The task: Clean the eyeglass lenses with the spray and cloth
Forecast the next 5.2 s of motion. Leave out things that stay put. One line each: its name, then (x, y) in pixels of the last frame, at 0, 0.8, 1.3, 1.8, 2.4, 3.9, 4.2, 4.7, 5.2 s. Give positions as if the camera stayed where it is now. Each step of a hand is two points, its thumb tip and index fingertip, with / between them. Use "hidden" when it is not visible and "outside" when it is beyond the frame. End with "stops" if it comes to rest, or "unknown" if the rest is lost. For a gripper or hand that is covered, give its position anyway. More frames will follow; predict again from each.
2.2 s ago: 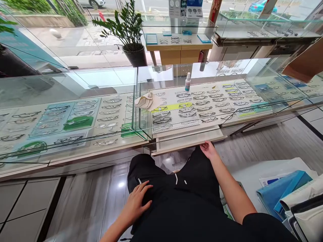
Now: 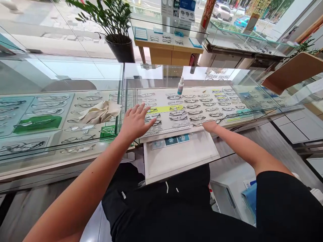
small white spray bottle: (181, 86) (181, 86) (179, 86) (149, 93) (110, 114) (114, 113) (114, 113) (115, 115) (112, 113)
dark thin-framed eyeglasses: (199, 124) (195, 131) (206, 128) (189, 113) (176, 113) (178, 115) stops
black-framed eyeglasses: (197, 118) (197, 118) (197, 118) hidden hidden (193, 136) (189, 115) (174, 106) (176, 105)
left hand: (154, 119)/(149, 108) (154, 118)/(150, 109) (183, 94)/(175, 82) (159, 99)/(154, 95) (123, 118)/(119, 115) (125, 118)/(122, 116) stops

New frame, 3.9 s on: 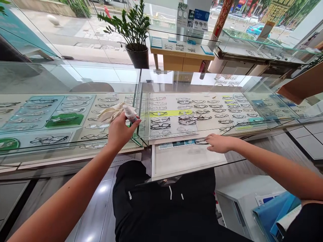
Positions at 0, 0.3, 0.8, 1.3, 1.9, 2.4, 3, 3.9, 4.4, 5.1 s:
black-framed eyeglasses: (202, 142) (201, 121) (186, 110) stops
dark slim eyeglasses: hidden hidden hidden hidden hidden (202, 119) (200, 128) (186, 102) stops
left hand: (140, 120)/(136, 118) (139, 120)/(137, 118) (139, 120)/(135, 118) (139, 120)/(135, 118) (138, 119)/(134, 118) (137, 119)/(132, 118) (137, 119)/(132, 118) (137, 119)/(131, 120) (135, 118)/(131, 117) (134, 117)/(127, 119)
right hand: (207, 148)/(207, 146) (208, 129)/(203, 126) (187, 113)/(188, 113) (187, 129)/(184, 135) (196, 129)/(203, 134) (207, 125)/(204, 120) (206, 134)/(201, 132) (183, 139)/(187, 141) (205, 114)/(204, 111) (201, 111)/(200, 111)

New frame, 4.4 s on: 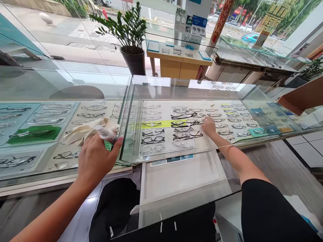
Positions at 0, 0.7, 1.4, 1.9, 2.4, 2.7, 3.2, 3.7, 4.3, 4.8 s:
black oval eyeglasses: hidden (194, 120) (201, 135) (193, 175) (181, 99) (179, 102) (179, 106) (180, 106) (182, 108) (182, 108)
left hand: (121, 138)/(116, 135) (119, 137)/(112, 137) (121, 137)/(115, 135) (122, 138)/(116, 138) (120, 138)/(115, 140) (120, 138)/(115, 141) (120, 139)/(115, 140) (120, 138)/(115, 140) (120, 139)/(114, 141) (120, 138)/(111, 140)
right hand: (204, 126)/(203, 122) (199, 120)/(198, 121) (205, 137)/(205, 138) (204, 174)/(204, 174) (187, 101)/(190, 104) (183, 102)/(186, 104) (183, 108)/(185, 109) (184, 108)/(184, 109) (178, 164)/(186, 166) (200, 129)/(200, 126)

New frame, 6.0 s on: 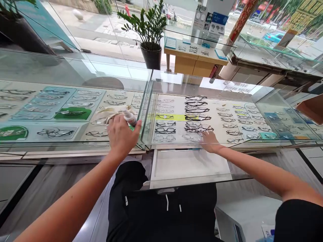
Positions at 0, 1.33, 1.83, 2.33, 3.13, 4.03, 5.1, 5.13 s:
small white spray bottle: (130, 119) (129, 117) (130, 118) (129, 119) (124, 118) (117, 118) stops
dark wire-framed eyeglasses: (198, 136) (193, 96) (185, 83) (189, 87) (196, 95) stops
thin metal-framed eyeglasses: hidden hidden hidden hidden hidden (193, 134) (176, 166) (175, 167)
left hand: (139, 121)/(130, 119) (136, 120)/(128, 115) (137, 120)/(128, 115) (135, 121)/(129, 117) (132, 122)/(123, 119) (126, 120)/(118, 117) stops
right hand: (199, 142)/(198, 135) (193, 93)/(191, 95) (182, 72)/(179, 87) unknown

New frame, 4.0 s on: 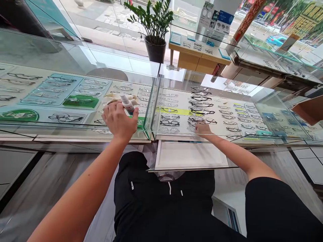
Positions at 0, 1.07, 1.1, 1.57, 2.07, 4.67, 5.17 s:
thin metal-framed eyeglasses: (194, 128) (182, 151) (181, 151) (170, 113) stops
right hand: (197, 131)/(196, 130) (191, 156)/(193, 156) (191, 157)/(193, 156) (178, 117)/(181, 117) (176, 116)/(178, 117) unknown

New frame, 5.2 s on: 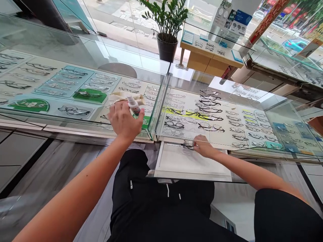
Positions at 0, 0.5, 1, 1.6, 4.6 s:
dark purple-framed eyeglasses: (188, 145) (185, 109) (180, 96) (181, 102) (185, 105)
right hand: (195, 146)/(194, 147) (195, 115)/(196, 117) (186, 99)/(186, 100) (187, 103)/(187, 105) (194, 134)/(193, 135)

